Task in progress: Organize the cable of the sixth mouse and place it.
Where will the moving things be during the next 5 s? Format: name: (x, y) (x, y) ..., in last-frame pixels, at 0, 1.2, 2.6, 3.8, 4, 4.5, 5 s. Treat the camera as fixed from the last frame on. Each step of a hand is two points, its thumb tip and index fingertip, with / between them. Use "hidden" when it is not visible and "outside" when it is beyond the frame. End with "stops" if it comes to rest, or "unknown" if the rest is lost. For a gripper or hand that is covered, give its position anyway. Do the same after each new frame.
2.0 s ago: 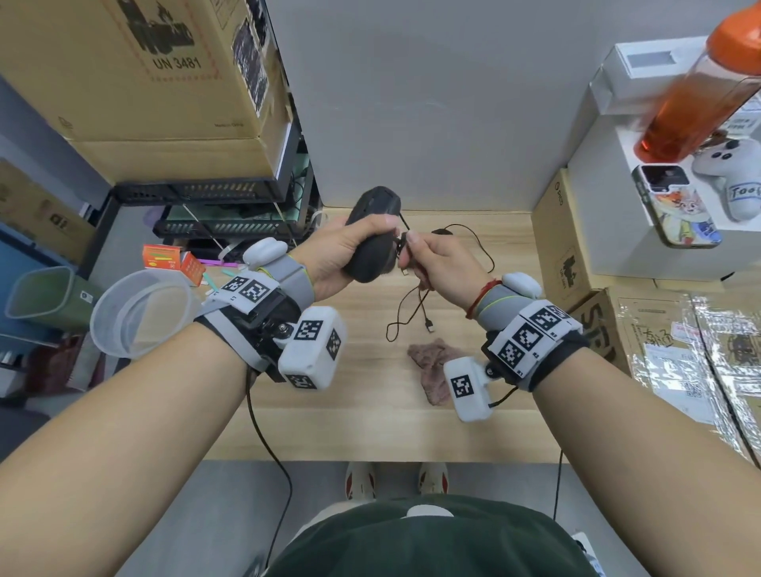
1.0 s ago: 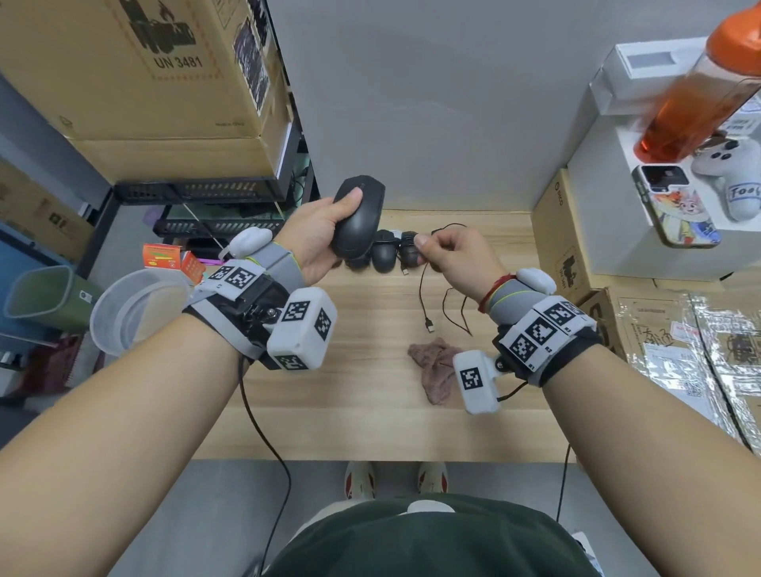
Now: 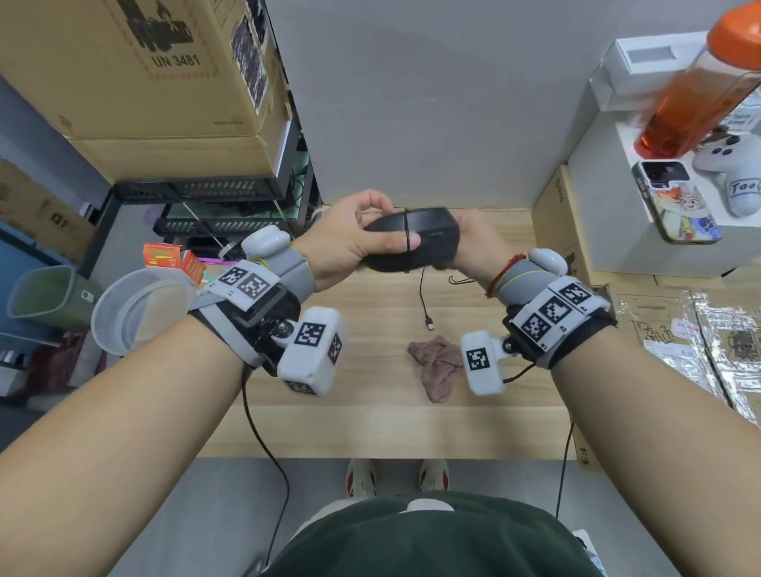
black wired mouse: (413, 239) (386, 218) (375, 253) (406, 261) (397, 204) (396, 276) (386, 215)
left hand: (416, 245)/(390, 218) (390, 216)/(350, 197) (384, 263)/(362, 227) (403, 265)/(383, 228) (392, 206)/(357, 192) (395, 284)/(388, 244) (381, 213)/(381, 189)
right hand: (419, 243)/(419, 250) (396, 255)/(391, 272) (383, 241)/(392, 261) (404, 223)/(420, 239) (406, 239)/(404, 267) (390, 231)/(407, 249) (406, 242)/(397, 246)

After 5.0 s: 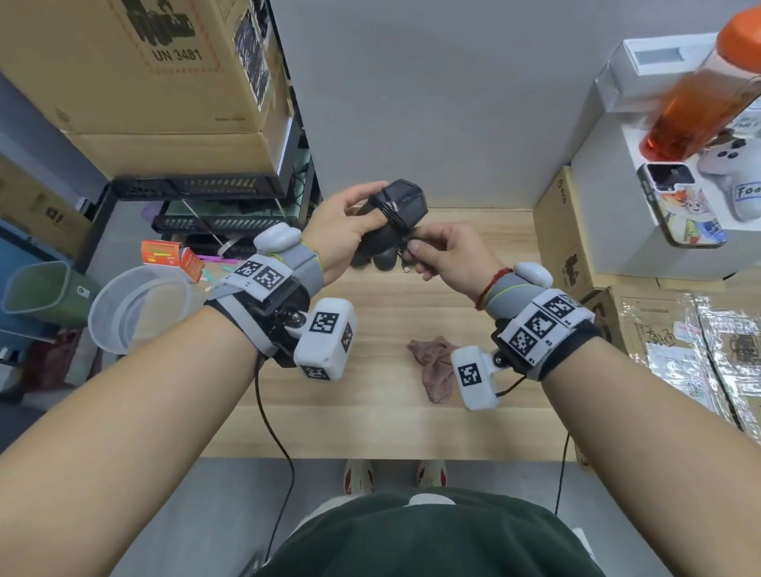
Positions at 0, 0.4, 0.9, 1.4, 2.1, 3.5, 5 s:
black wired mouse: (391, 215) (394, 225) (394, 249) (395, 296) (384, 331) (407, 256) (485, 260)
pink cloth: (434, 365) (434, 365) (434, 365) (434, 365) (445, 337) (424, 270) (461, 337)
left hand: (386, 213)/(386, 189) (386, 222)/(381, 197) (394, 227)/(408, 239) (404, 281)/(401, 289) (399, 315)/(393, 327) (421, 244)/(416, 252) (476, 257)/(470, 253)
right hand: (411, 243)/(402, 247) (388, 230)/(392, 234) (411, 251)/(412, 239) (428, 282)/(429, 282) (437, 342)/(441, 331) (415, 276)/(429, 271) (489, 240)/(495, 250)

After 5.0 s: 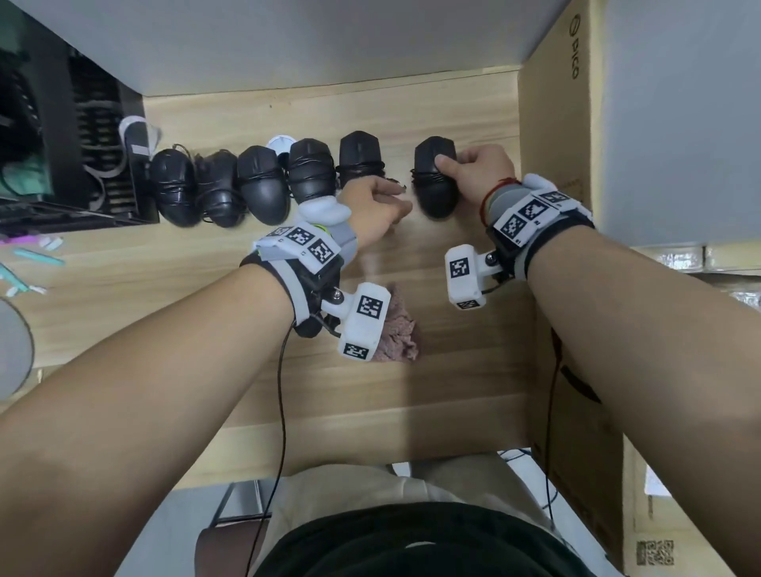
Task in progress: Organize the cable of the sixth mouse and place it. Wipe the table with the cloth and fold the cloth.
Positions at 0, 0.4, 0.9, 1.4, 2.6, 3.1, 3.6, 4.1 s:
black wired mouse: (434, 177) (415, 164) stops
pink cloth: (397, 328) (397, 328) (397, 328) (406, 335) (319, 399) (250, 405) (207, 434) (200, 445)
left hand: (410, 203)/(401, 193) (396, 234)/(391, 231) (366, 259)/(362, 260) (339, 345)/(335, 340) (217, 436)/(190, 384) (177, 426)/(168, 390) (197, 453)/(191, 414) (194, 405)/(192, 418)
right hand: (435, 156)/(446, 173) (418, 143)/(426, 158) (420, 168)/(428, 174) (403, 348)/(404, 328) (330, 425)/(309, 377) (248, 451)/(243, 396) (239, 415)/(252, 379) (221, 432)/(219, 384)

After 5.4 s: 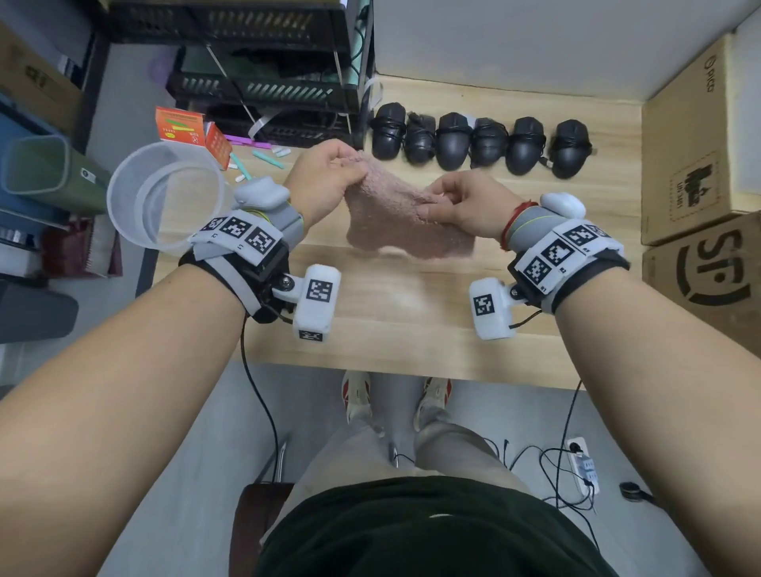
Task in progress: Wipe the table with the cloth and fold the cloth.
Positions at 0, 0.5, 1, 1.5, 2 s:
pink cloth: (398, 217) (385, 143) (392, 290) (391, 277) (357, 270)
left hand: (366, 166)/(362, 169) (317, 119)/(315, 115) (346, 299)/(345, 291) (366, 306)/(373, 296) (352, 256)/(362, 284)
right hand: (417, 210)/(432, 212) (442, 145)/(454, 142) (437, 300)/(453, 299) (431, 284)/(453, 295) (351, 307)/(356, 300)

